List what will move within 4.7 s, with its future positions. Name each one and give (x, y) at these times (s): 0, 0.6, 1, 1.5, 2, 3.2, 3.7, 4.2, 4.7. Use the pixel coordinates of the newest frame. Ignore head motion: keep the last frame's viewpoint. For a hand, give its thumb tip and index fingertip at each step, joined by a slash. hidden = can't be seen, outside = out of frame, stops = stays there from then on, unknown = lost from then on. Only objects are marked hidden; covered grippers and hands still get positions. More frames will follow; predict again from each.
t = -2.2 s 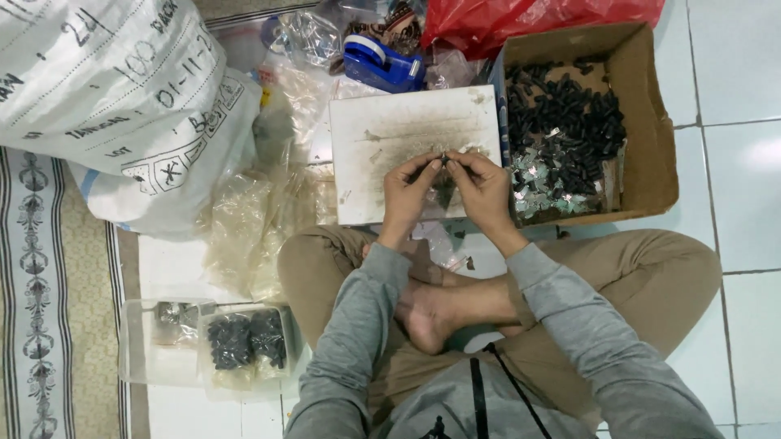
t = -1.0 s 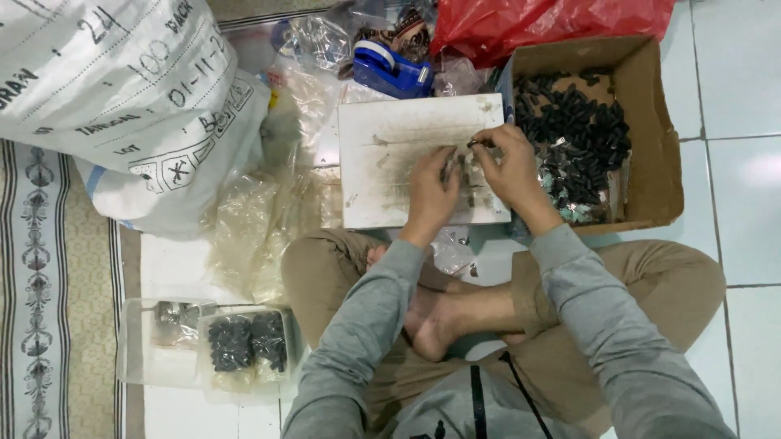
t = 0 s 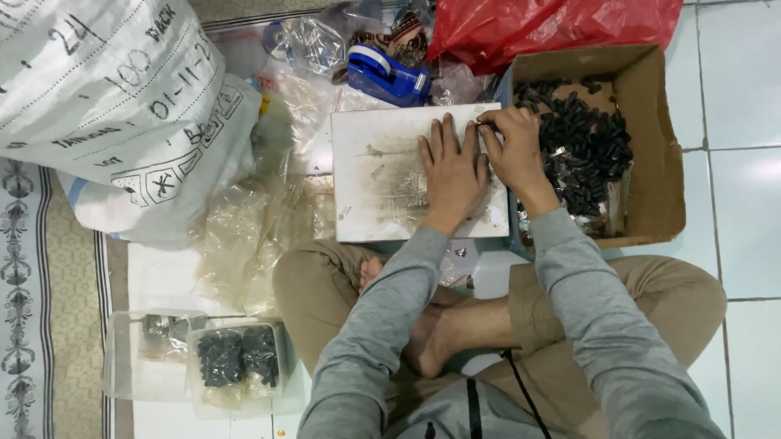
small black plastic piece: hidden hidden hidden hidden hidden (543, 165) (483, 195) (490, 200) (491, 207)
small shiny metal clip: hidden hidden hidden hidden hidden (580, 153) (495, 195) (495, 195) hidden
left hand: (485, 157)/(472, 125) (480, 155)/(469, 124) (560, 188)/(566, 173) (556, 161)/(561, 170) (557, 152)/(557, 141) (541, 165)/(541, 161) (479, 200)/(481, 193) (481, 201)/(482, 192) (489, 210)/(491, 202)
right hand: (481, 126)/(478, 121) (511, 119)/(510, 103) (615, 181)/(620, 174) (619, 163)/(597, 155) (591, 161)/(581, 156) (585, 156)/(583, 147) (502, 195)/(502, 186) (498, 200)/(496, 196) (500, 212)/(495, 201)

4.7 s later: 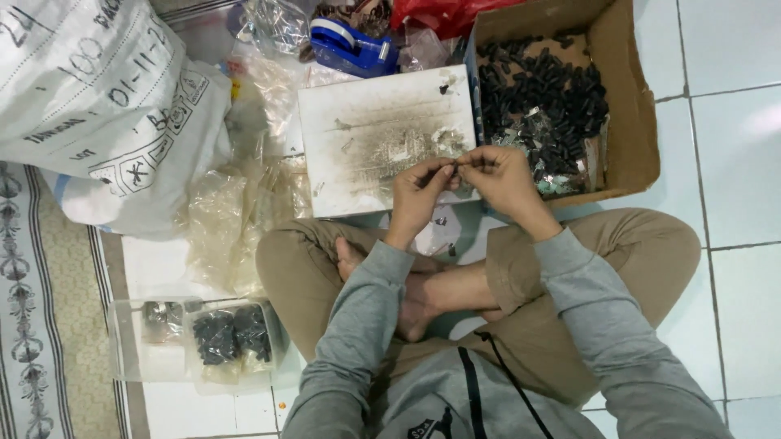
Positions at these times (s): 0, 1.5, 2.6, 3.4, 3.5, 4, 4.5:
small black plastic piece: (455, 165) (428, 90) (437, 93) stops
left hand: (452, 167)/(454, 159) (429, 124)/(415, 93) (520, 154)/(521, 153) (521, 127)/(525, 123) (522, 130)/(526, 124) (530, 136)/(532, 137) (513, 128)/(519, 119)
right hand: (464, 168)/(458, 158) (434, 93)/(432, 86) (558, 133)/(555, 125) (548, 125)/(541, 120) (549, 121)/(542, 117) (541, 133)/(539, 141) (561, 98)/(557, 97)

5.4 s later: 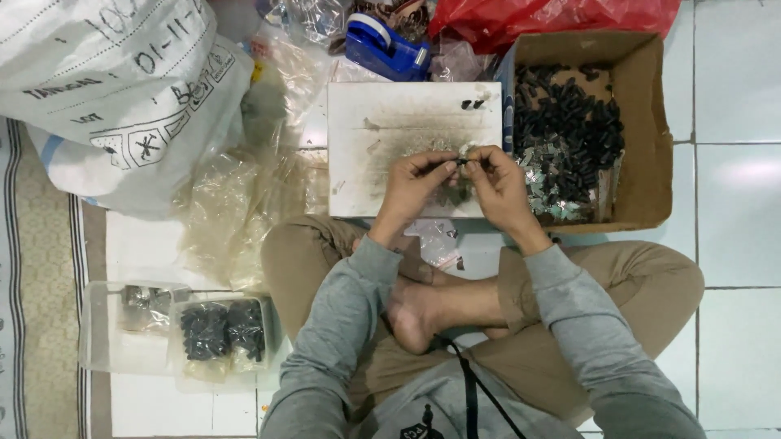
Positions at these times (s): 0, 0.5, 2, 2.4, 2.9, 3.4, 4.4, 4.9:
small black plastic piece: (460, 161) (463, 167) (451, 101) (451, 101) (458, 107) stops
small black plastic piece: hidden hidden hidden hidden hidden hidden (567, 145) (455, 160)
small shiny metal clip: hidden hidden hidden hidden hidden hidden (571, 144) (487, 152)
left hand: (456, 165)/(456, 154) (463, 170)/(465, 160) (452, 141)/(440, 101) (455, 141)/(440, 100) (496, 147)/(502, 129) (555, 152)/(555, 154) (568, 148)/(566, 145) (448, 163)/(455, 156)
right hand: (470, 161)/(467, 160) (467, 169)/(462, 171) (453, 105)/(454, 99) (457, 105)/(455, 93) (579, 155)/(578, 145) (577, 169)/(572, 161) (581, 138)/(579, 136) (493, 156)/(495, 146)

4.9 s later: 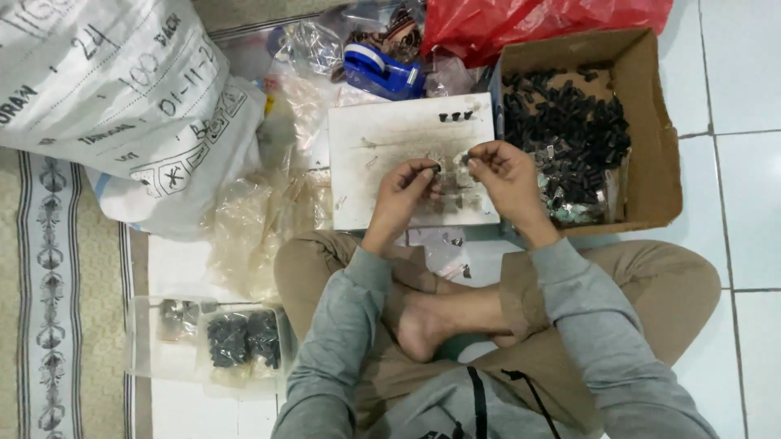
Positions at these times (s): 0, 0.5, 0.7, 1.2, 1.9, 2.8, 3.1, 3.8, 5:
small black plastic piece: (436, 168) (438, 167) (439, 168) (442, 165) (429, 122) (426, 122) (433, 120) stops
small shiny metal clip: (465, 159) (445, 164) (443, 164) hidden hidden hidden hidden hidden hidden
left hand: (427, 171)/(435, 165) (429, 167)/(435, 160) (431, 168)/(436, 160) (433, 167)/(440, 158) (412, 149)/(404, 121) (432, 159)/(415, 123) (431, 161)/(411, 123) (539, 185)/(543, 173) (566, 159)/(564, 156)
right hand: (470, 162)/(472, 152) (449, 168)/(451, 160) (447, 168)/(447, 162) (446, 170)/(446, 161) (434, 127)/(434, 120) (431, 123)/(428, 115) (477, 109)/(477, 99) (579, 175)/(583, 164) (572, 155)/(573, 159)

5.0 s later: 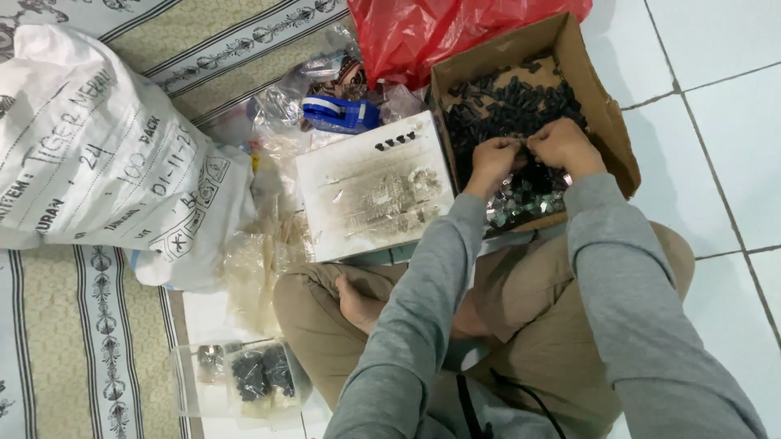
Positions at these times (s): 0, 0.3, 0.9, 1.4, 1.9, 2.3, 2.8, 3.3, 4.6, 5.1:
small black plastic piece: hidden hidden (455, 151) (394, 180) (398, 177) (405, 179) (402, 175) (382, 166) (359, 138) (359, 138)
left hand: (524, 147)/(524, 145) (516, 149)/(514, 145) (453, 148)/(457, 146) (389, 182)/(394, 177) (394, 181)/(396, 172) (396, 182)/(398, 173) (395, 177)/(397, 169) (382, 177)/(379, 163) (384, 178)/(356, 150) (358, 139)/(348, 127)
right hand: (527, 142)/(534, 145) (527, 142)/(531, 151) (533, 112)/(533, 113) (408, 172)/(406, 175) (408, 173)/(405, 176) (416, 178)/(413, 178) (411, 174)/(407, 171) (390, 165)/(388, 161) (380, 133)/(374, 123) (480, 125)/(481, 121)

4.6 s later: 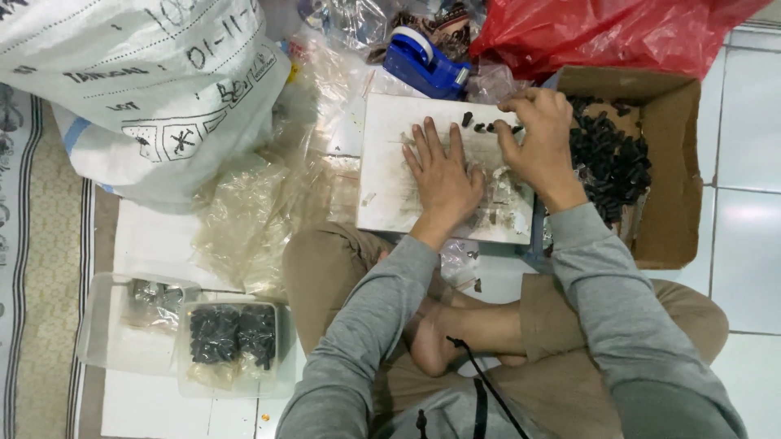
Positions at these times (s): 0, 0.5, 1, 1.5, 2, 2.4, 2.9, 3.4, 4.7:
left hand: (476, 172)/(453, 128) (459, 115)/(454, 97) (466, 118)/(465, 107) (463, 131)/(465, 123) (461, 133)/(464, 121) (460, 131)/(463, 122) (468, 130)/(468, 107) (563, 231)/(563, 221) (568, 187)/(582, 182)
right hand: (498, 123)/(502, 111) (607, 163)/(607, 160) (593, 154)/(593, 150) (590, 156)/(590, 153) (584, 157)/(585, 152) (581, 157)/(582, 152) (582, 157)/(582, 151) (624, 198)/(629, 187) (634, 188)/(612, 180)

